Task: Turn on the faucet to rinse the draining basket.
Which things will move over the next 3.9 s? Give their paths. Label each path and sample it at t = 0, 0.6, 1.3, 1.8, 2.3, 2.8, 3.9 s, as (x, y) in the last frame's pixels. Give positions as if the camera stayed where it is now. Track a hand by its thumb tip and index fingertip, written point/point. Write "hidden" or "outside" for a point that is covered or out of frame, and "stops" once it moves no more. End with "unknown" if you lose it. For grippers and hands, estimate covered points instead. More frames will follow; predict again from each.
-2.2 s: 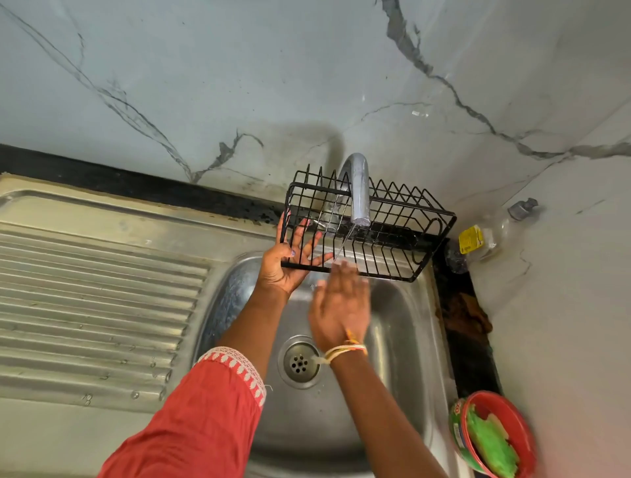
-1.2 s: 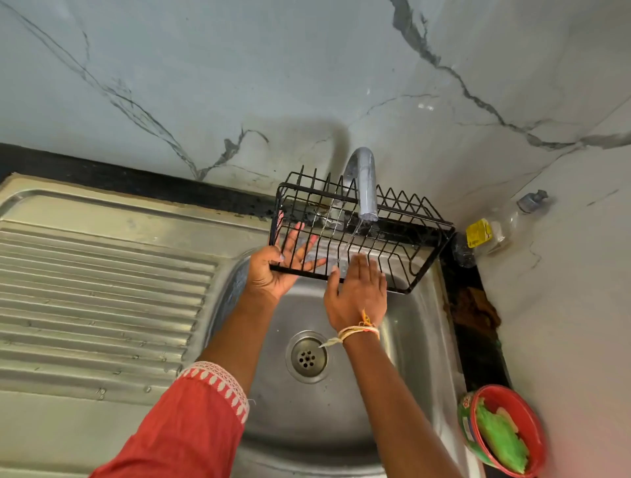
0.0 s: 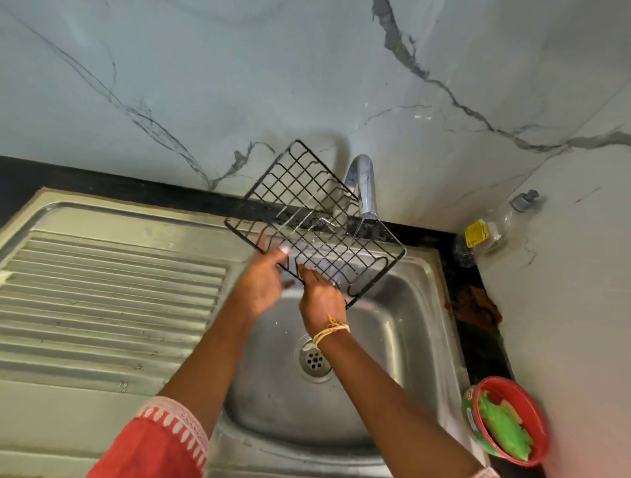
black wire draining basket: (315, 225) (309, 209) (312, 213) (311, 216) (315, 220) (310, 224) (312, 251)
left hand: (298, 250)/(287, 234) (302, 251)/(295, 239) (296, 258)/(290, 235) (294, 260)/(287, 236) (293, 262)/(288, 240) (290, 266)/(286, 249) (293, 255)/(282, 242)
right hand: (308, 292)/(299, 274) (299, 298)/(298, 280) (318, 290)/(313, 267) (329, 280)/(335, 262) (298, 294)/(304, 277) (292, 307)/(287, 300) (298, 336)/(295, 324)

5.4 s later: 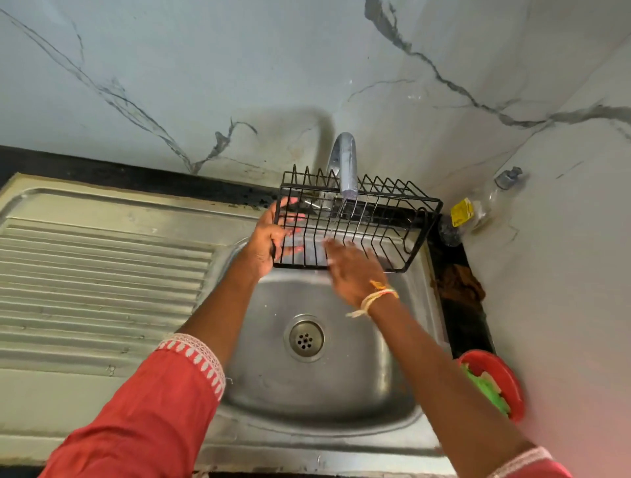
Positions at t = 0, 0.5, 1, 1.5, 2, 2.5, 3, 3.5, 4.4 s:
black wire draining basket: (353, 221) (339, 208) (327, 209) (318, 221) (321, 226) (312, 214) (313, 216) (293, 192) (292, 198)
left hand: (283, 244)/(298, 206) (271, 237)/(282, 198) (261, 237)/(272, 196) (248, 252)/(264, 211) (256, 243)/(272, 215) (252, 197)/(258, 184) (251, 194)/(245, 171) (270, 223)/(271, 212) (270, 220)/(265, 208)
right hand: (334, 263)/(338, 240) (341, 263)/(349, 239) (342, 259)/(353, 239) (321, 271)/(333, 244) (319, 290)/(300, 255) (328, 288)/(309, 270) (303, 280)/(292, 262) (266, 267)/(263, 240) (301, 280)/(300, 256)

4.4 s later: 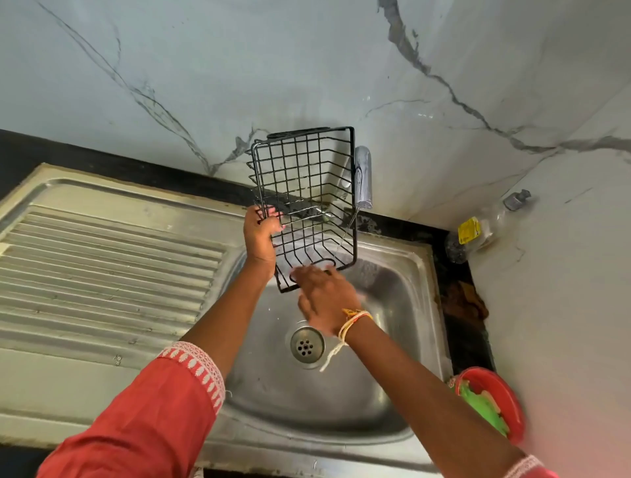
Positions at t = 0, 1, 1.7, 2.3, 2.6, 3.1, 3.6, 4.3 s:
black wire draining basket: (307, 205) (310, 209) (309, 208) (310, 221) (318, 250) (319, 288) (316, 275) (334, 280)
left hand: (284, 224)/(279, 213) (293, 235)/(289, 227) (289, 233)/(287, 224) (287, 240)/(295, 241) (291, 248)/(301, 257) (303, 258)/(304, 270) (309, 244)/(306, 264) (319, 253)/(321, 270)
right hand: (309, 286)/(309, 262) (292, 295)/(297, 273) (327, 287)/(328, 256) (322, 306)/(307, 287) (319, 295)/(314, 304) (320, 284)/(326, 246) (342, 277)/(337, 272) (351, 265)/(357, 249)

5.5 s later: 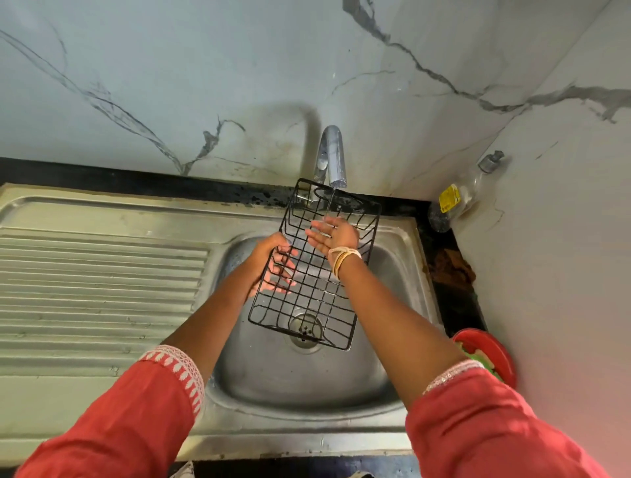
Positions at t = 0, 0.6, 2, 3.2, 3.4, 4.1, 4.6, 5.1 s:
black wire draining basket: (314, 264) (307, 267) (315, 270) (287, 258) (292, 255) (300, 251) (297, 257) (323, 277)
left hand: (291, 242)/(301, 257) (276, 269)/(291, 272) (253, 275)/(267, 280) (217, 247)/(224, 266) (218, 246)/(226, 265) (228, 239)/(243, 254) (226, 238)/(238, 259) (256, 245)/(276, 271)
right hand: (328, 223)/(319, 220) (328, 250)/(334, 228) (302, 296)/(306, 250) (327, 250)/(344, 226) (303, 265)/(315, 232) (284, 250)/(289, 219) (357, 230)/(360, 244) (404, 261)/(394, 260)

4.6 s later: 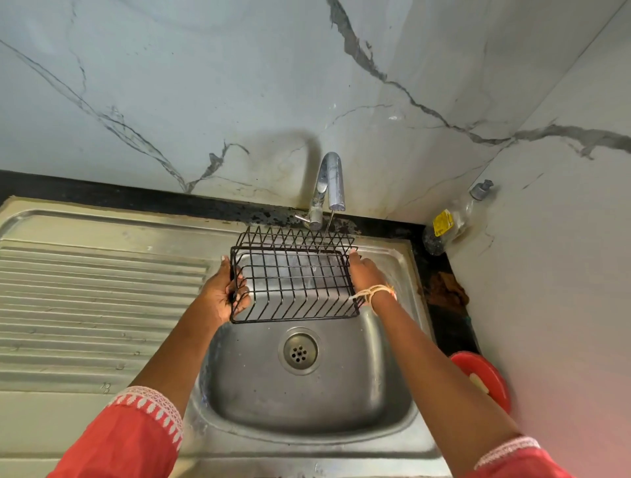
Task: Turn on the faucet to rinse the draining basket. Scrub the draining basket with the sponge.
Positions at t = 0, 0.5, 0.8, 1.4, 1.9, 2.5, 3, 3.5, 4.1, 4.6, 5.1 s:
black wire draining basket: (295, 276) (320, 296) (317, 306) (319, 299) (338, 318) (351, 331) (352, 332) (358, 338) (354, 327) (331, 307) (331, 295)
green sponge: (473, 394) (473, 394) (473, 394) (473, 394) (465, 388) (454, 381) (474, 367) (461, 378) (449, 321) (355, 275) (292, 297)
left hand: (226, 256)/(237, 276) (255, 263)/(274, 289) (256, 297)/(265, 278) (260, 308)/(273, 299) (277, 331)/(289, 319) (292, 344)/(301, 332) (293, 348)/(301, 334) (296, 345)/(307, 331) (293, 332)/(305, 320) (270, 319)/(284, 291) (268, 311)/(283, 291)
right hand: (354, 251)/(357, 265) (400, 282)/(390, 281) (387, 290)/(369, 291) (379, 310)/(369, 291) (458, 341)/(449, 339) (465, 378)/(463, 376) (479, 381)/(493, 368) (472, 382)/(474, 377) (460, 329)/(441, 321) (365, 289)/(363, 285) (303, 291)/(301, 287)

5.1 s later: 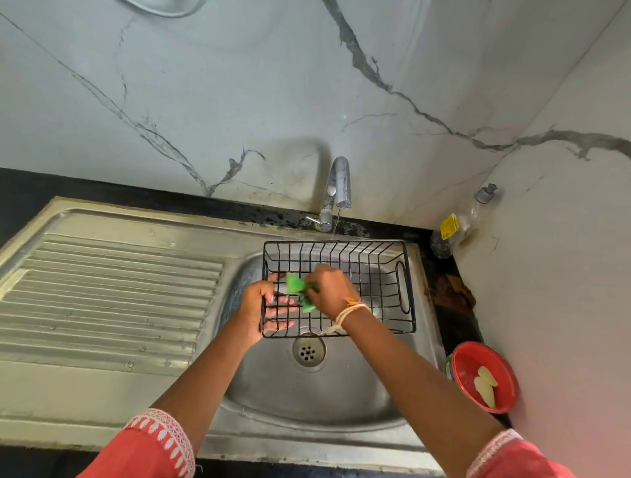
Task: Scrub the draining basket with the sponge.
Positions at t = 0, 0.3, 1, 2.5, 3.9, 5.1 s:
black wire draining basket: (337, 289) (339, 277) (329, 262) (342, 282) (334, 271) (332, 286)
green sponge: (301, 291) (363, 248) (348, 291) (286, 314) (343, 298) (290, 311)
left hand: (278, 301)/(293, 285) (278, 293)/(294, 271) (272, 275)/(285, 246) (287, 289)/(292, 256) (271, 283)/(280, 245) (273, 294)/(283, 261)
right hand: (311, 286)/(310, 283) (369, 264)/(372, 248) (352, 289)/(353, 280) (292, 323)/(274, 315) (354, 302)/(348, 291) (307, 321)/(279, 313)

